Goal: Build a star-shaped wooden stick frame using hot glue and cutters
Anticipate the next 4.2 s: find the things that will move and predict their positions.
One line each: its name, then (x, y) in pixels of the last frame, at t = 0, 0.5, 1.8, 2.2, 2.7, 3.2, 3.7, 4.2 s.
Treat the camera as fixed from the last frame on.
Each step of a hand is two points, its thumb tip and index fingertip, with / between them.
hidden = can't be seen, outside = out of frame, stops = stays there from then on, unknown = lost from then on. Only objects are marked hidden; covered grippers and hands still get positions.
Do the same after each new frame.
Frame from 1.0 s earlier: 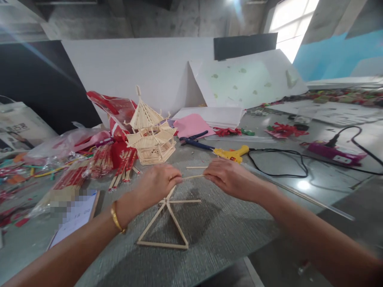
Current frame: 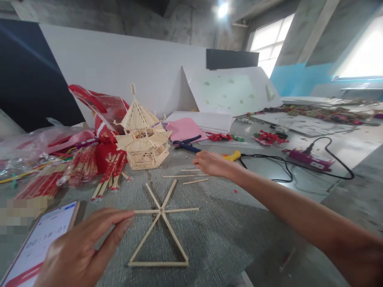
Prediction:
short wooden stick: (191, 170) (178, 199) hidden hidden hidden hidden hidden hidden
right hand: (197, 166)/(198, 169) (192, 199)/(193, 202) (187, 204)/(190, 209) (187, 204)/(190, 208) (187, 204)/(191, 208) (185, 204)/(190, 206) (187, 205)/(189, 208) (187, 205)/(191, 209)

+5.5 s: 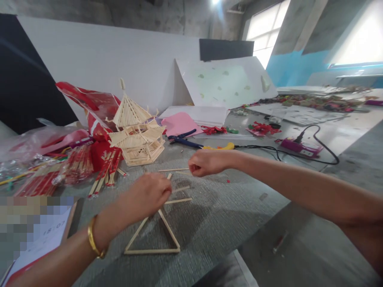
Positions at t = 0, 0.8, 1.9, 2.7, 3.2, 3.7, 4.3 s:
short wooden stick: (181, 189) (166, 170) (185, 163) (186, 160) (184, 162) (181, 155) (176, 148)
left hand: (167, 188)/(166, 197) (155, 176)/(156, 181) (183, 164)/(180, 161) (183, 162)/(181, 158) (183, 163)/(182, 158) unknown
right hand: (198, 174)/(197, 177) (180, 197)/(181, 199) (182, 197)/(183, 199) (182, 198)/(184, 201) (182, 197)/(183, 201) (181, 202)/(181, 202) (193, 162)/(192, 164)

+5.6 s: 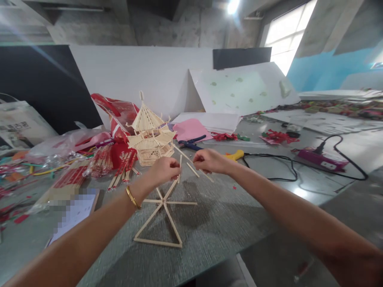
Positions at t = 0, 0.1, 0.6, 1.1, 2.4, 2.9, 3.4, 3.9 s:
long wooden stick: (193, 163) (193, 161) (202, 164) (195, 198) (192, 194) stops
short wooden stick: (180, 168) (180, 164) (175, 154) (169, 159) stops
left hand: (181, 173)/(178, 173) (183, 166)/(180, 169) (175, 162)/(172, 165) (185, 228)/(180, 209) (152, 197)/(156, 196) (154, 208)/(162, 204) (153, 203)/(167, 196) (153, 199)/(164, 194)
right hand: (197, 167)/(197, 166) (197, 166)/(196, 166) (206, 169)/(202, 166) (213, 198)/(207, 204) (212, 197)/(207, 203) (210, 198)/(209, 204) stops

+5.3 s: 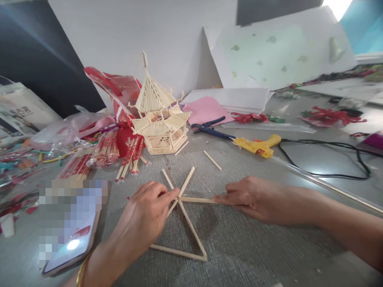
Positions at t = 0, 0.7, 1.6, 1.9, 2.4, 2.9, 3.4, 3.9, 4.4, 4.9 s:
long wooden stick: (215, 202) (217, 202) (230, 205) (229, 206) (223, 198) (218, 200) (216, 201) (219, 199) (219, 199) (218, 196)
left hand: (166, 198)/(180, 193) (172, 207)/(182, 209) (176, 212)/(198, 204) (179, 213)/(197, 203) (180, 211)/(196, 201) (179, 200)/(192, 188) (192, 187)/(198, 188) (197, 195)/(201, 201) (197, 195)/(199, 201) (201, 194)/(202, 199)
right hand: (232, 203)/(211, 204) (237, 203)/(213, 204) (232, 206)/(214, 205) (234, 206)/(230, 211) (230, 205)/(224, 203) (230, 200)/(224, 205) (229, 201)/(221, 204) (234, 201)/(225, 205) (230, 198)/(223, 203) (230, 197)/(222, 200)

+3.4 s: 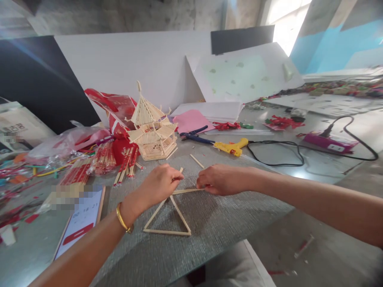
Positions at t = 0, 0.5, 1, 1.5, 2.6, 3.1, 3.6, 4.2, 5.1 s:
long wooden stick: (199, 190) (201, 188) (201, 189) (200, 187) (216, 178) (200, 160) (178, 161) (172, 150) (193, 151)
dark blue cutters: (196, 136) (196, 136) (196, 136) (196, 136) (196, 136) (196, 136) (197, 136) (204, 146) (228, 183)
left hand: (179, 180)/(185, 182) (184, 188)/(188, 193) (184, 187)/(186, 193) (187, 186)/(188, 191) (200, 181)/(199, 184) (184, 167)/(181, 172) (164, 169)/(162, 177) (166, 156)/(165, 162) (183, 161)/(183, 168)
right hand: (208, 189)/(203, 193) (212, 188)/(206, 193) (209, 187)/(205, 192) (209, 186)/(204, 190) (212, 173)/(209, 174) (209, 142)/(208, 136) (195, 136)/(196, 134) unknown

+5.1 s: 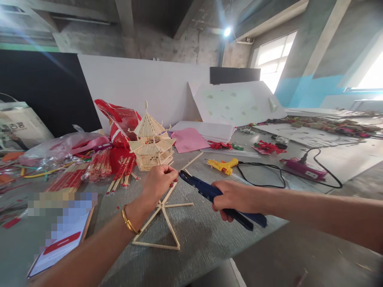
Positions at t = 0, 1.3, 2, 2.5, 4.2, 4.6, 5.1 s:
long wooden stick: (188, 165) (188, 164) (185, 169) (185, 165) (191, 171) stops
dark blue cutters: (217, 197) (214, 195) (209, 193) (208, 188) (223, 198) (225, 200) (221, 200)
left hand: (177, 174)/(177, 180) (177, 173)/(179, 176) (171, 176)/(170, 184) (175, 171)/(173, 173) (176, 181)/(173, 187) (176, 183)/(174, 190) (178, 184)/(177, 193)
right hand: (217, 209)/(215, 202) (207, 205)/(210, 205) (203, 202)/(207, 205) (202, 194)/(208, 198) (214, 205)/(217, 211) (211, 213)/(218, 215) (211, 213)/(216, 216)

